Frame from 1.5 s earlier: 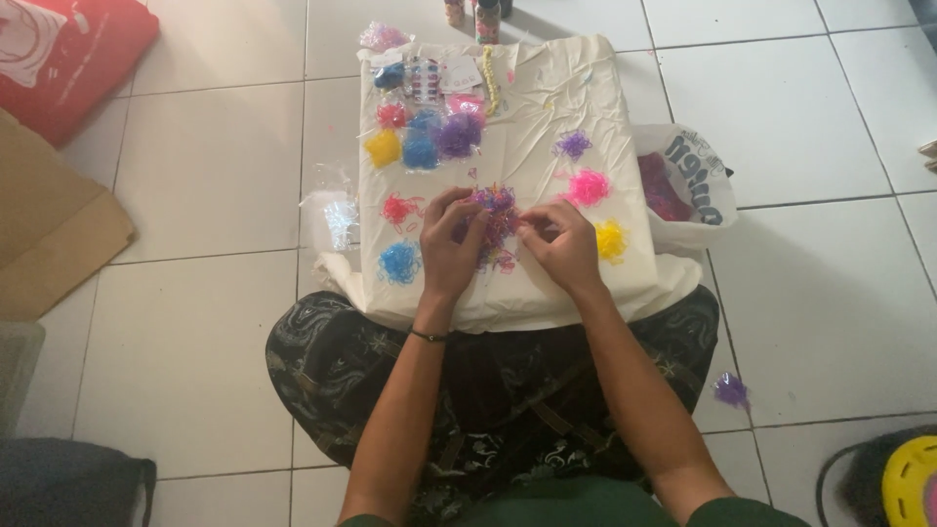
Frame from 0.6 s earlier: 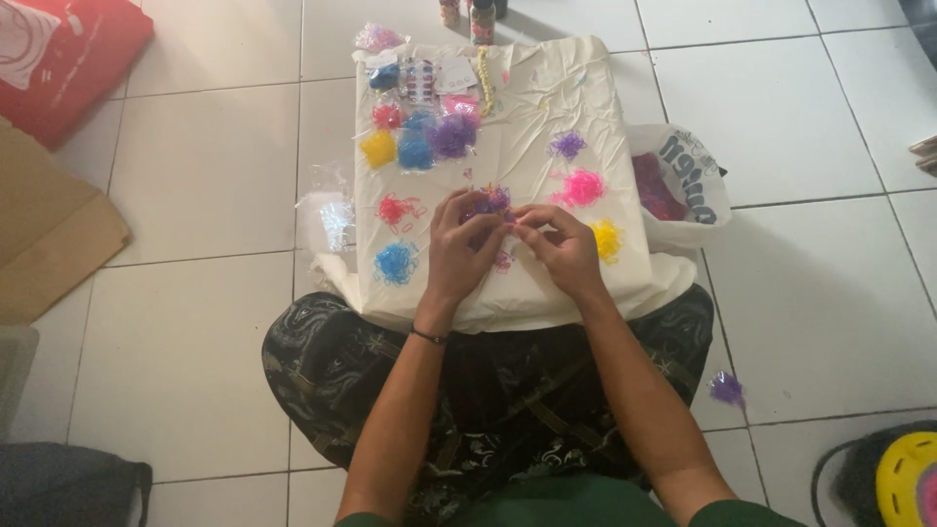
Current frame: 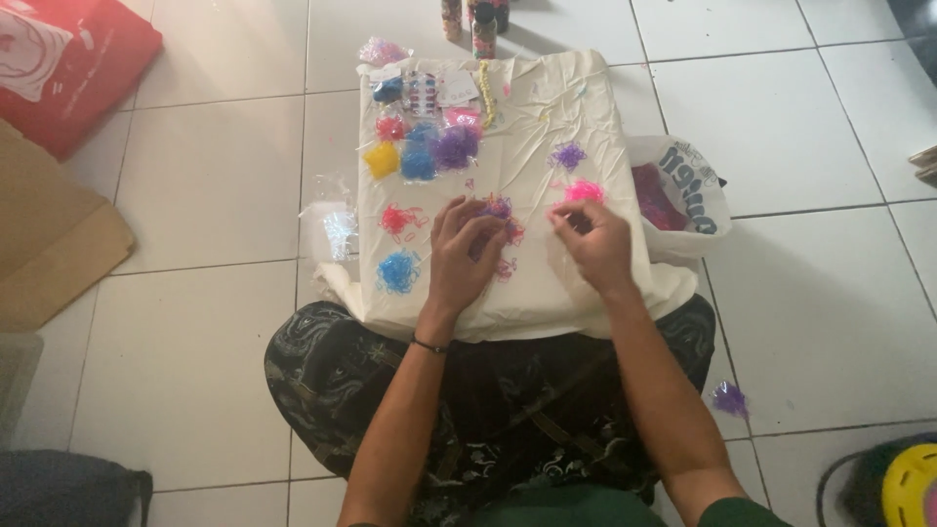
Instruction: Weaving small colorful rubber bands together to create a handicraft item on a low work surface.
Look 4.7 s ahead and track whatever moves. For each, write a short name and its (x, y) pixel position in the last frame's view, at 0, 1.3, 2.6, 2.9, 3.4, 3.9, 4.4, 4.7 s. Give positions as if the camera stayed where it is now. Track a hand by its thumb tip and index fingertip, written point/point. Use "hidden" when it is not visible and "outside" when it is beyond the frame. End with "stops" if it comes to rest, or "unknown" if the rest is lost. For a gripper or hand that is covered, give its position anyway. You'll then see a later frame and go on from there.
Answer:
left hand: (504, 233)/(503, 224) (487, 224)/(485, 208) (493, 225)/(490, 223) (489, 223)/(487, 223) (491, 222)/(491, 222) (496, 224)/(497, 223) stops
right hand: (556, 222)/(558, 216) (511, 239)/(512, 228) (507, 232)/(506, 224) (510, 230)/(507, 221) (508, 233)/(506, 225) (506, 229)/(502, 222) (505, 233)/(504, 229) (505, 233)/(502, 230)

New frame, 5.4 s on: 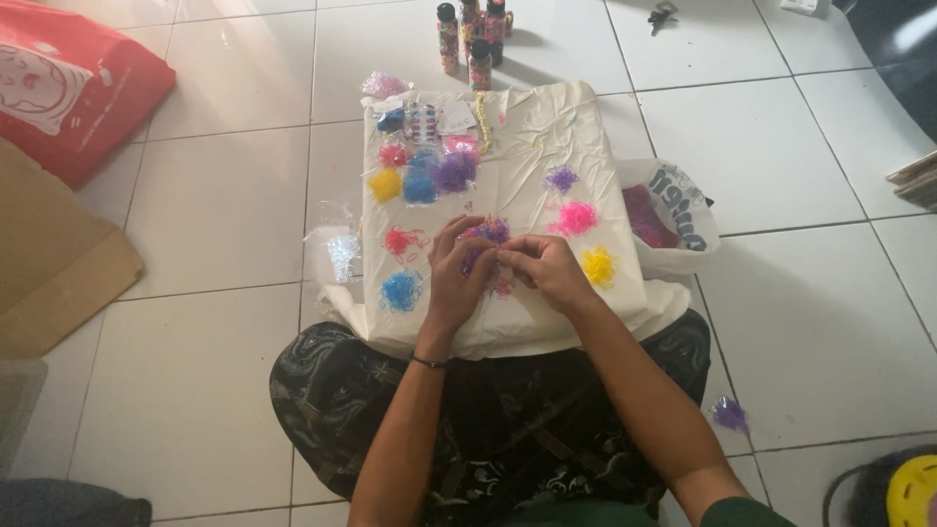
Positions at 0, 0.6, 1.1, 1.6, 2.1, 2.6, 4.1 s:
left hand: (495, 249)/(497, 246) (496, 249)/(497, 247) (491, 251)/(489, 249) (495, 252)/(494, 251) (492, 253)/(490, 246) (480, 246)/(479, 236) (487, 247)/(482, 227)
right hand: (500, 256)/(498, 258) (501, 256)/(498, 259) (504, 261)/(498, 254) (502, 254)/(501, 247) (529, 238)/(525, 238) (585, 214)/(585, 209) (526, 236)/(520, 229)

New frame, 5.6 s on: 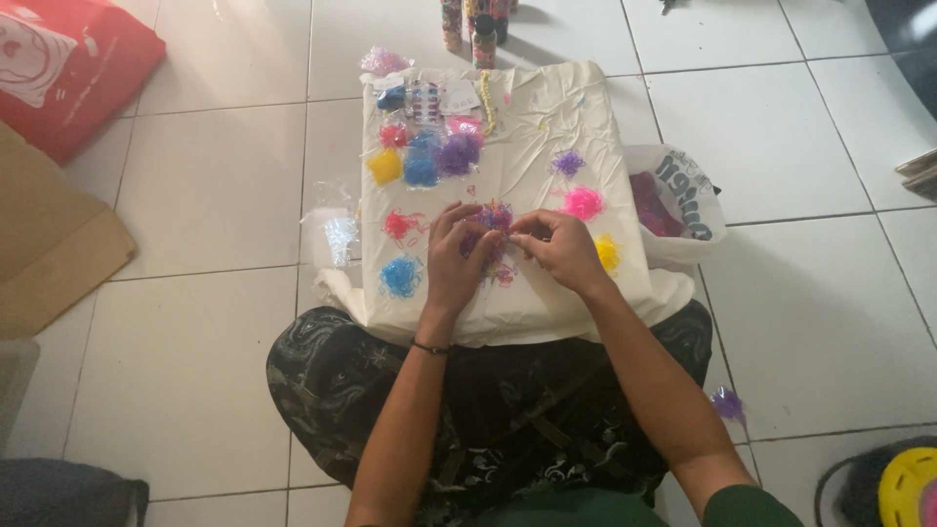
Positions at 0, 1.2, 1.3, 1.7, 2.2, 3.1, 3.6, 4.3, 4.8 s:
left hand: (501, 232)/(492, 234) (505, 235)/(503, 234) (506, 237)/(504, 233) (502, 233)/(501, 229) (496, 232)/(499, 234) (478, 227)/(488, 214) stops
right hand: (516, 240)/(513, 231) (508, 234)/(505, 230) (508, 231)/(502, 231) (507, 230)/(501, 236) (502, 238)/(500, 231) (599, 199)/(601, 199) (610, 198)/(612, 197) (506, 287)/(516, 276) (507, 289)/(512, 283)

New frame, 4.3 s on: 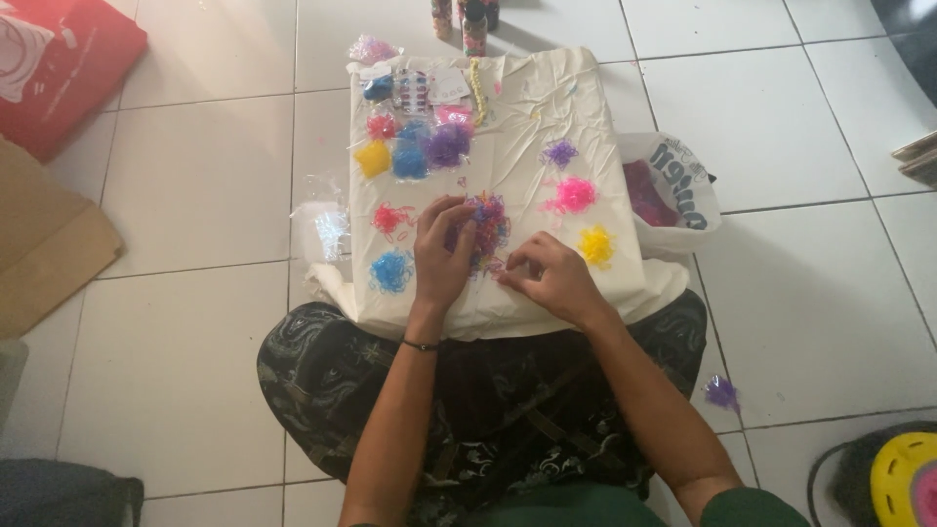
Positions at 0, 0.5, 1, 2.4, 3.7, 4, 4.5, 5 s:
left hand: (471, 222)/(475, 206) (470, 222)/(474, 208) (471, 223)/(474, 208) (469, 224)/(474, 211) (489, 230)/(486, 227) (489, 233)/(484, 231) (488, 230)/(487, 228) (494, 237)/(494, 232)
right hand: (498, 280)/(509, 267) (499, 281)/(505, 275) (512, 269)/(513, 263) (518, 252)/(518, 242) (498, 280)/(504, 271) (500, 277)/(505, 273) (520, 235)/(514, 246) (506, 234)/(499, 241)

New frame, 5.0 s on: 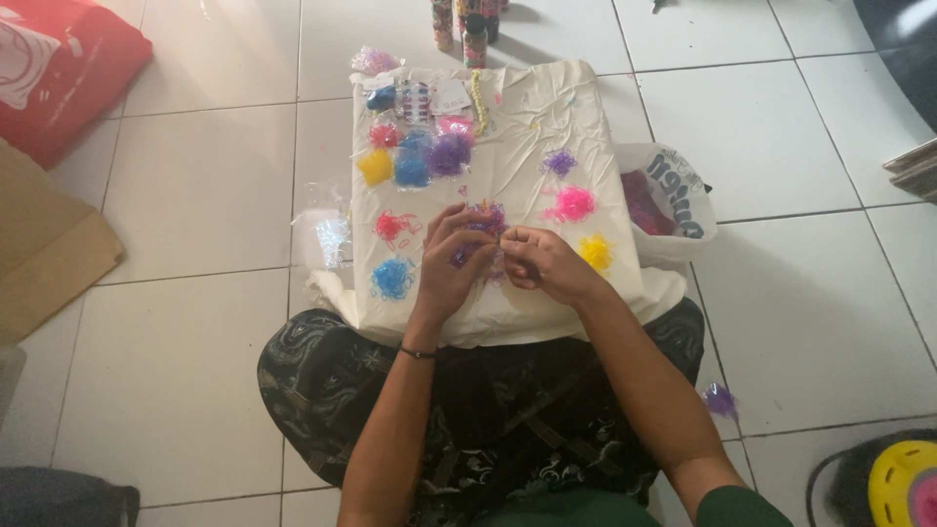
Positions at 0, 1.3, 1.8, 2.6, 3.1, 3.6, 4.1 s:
right hand: (507, 243)/(500, 249) (522, 259)/(514, 262) (513, 259)/(500, 264) (506, 257)/(503, 257) stops

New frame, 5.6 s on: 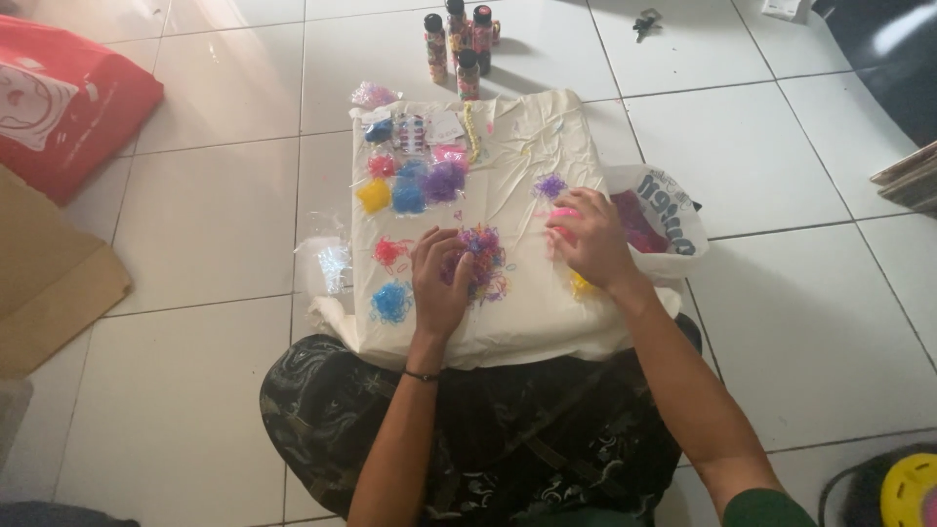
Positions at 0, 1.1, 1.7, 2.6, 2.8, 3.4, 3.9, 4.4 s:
pile of mixed-color rubber bands: (479, 261) (456, 268) (467, 269) (473, 269) (473, 263) (473, 257) (466, 264) (462, 262)
left hand: (468, 253)/(467, 242) (416, 255)/(427, 238) (422, 256)/(429, 240) (430, 252)/(436, 240) (418, 247)/(423, 236) (442, 250)/(441, 248) (398, 263)/(398, 264) (440, 258)/(439, 260)
right hand: (549, 233)/(550, 226) (440, 301)/(427, 248) (454, 277)/(453, 255) (472, 291)/(468, 270) (464, 296)/(463, 257) (469, 285)/(463, 269) stops

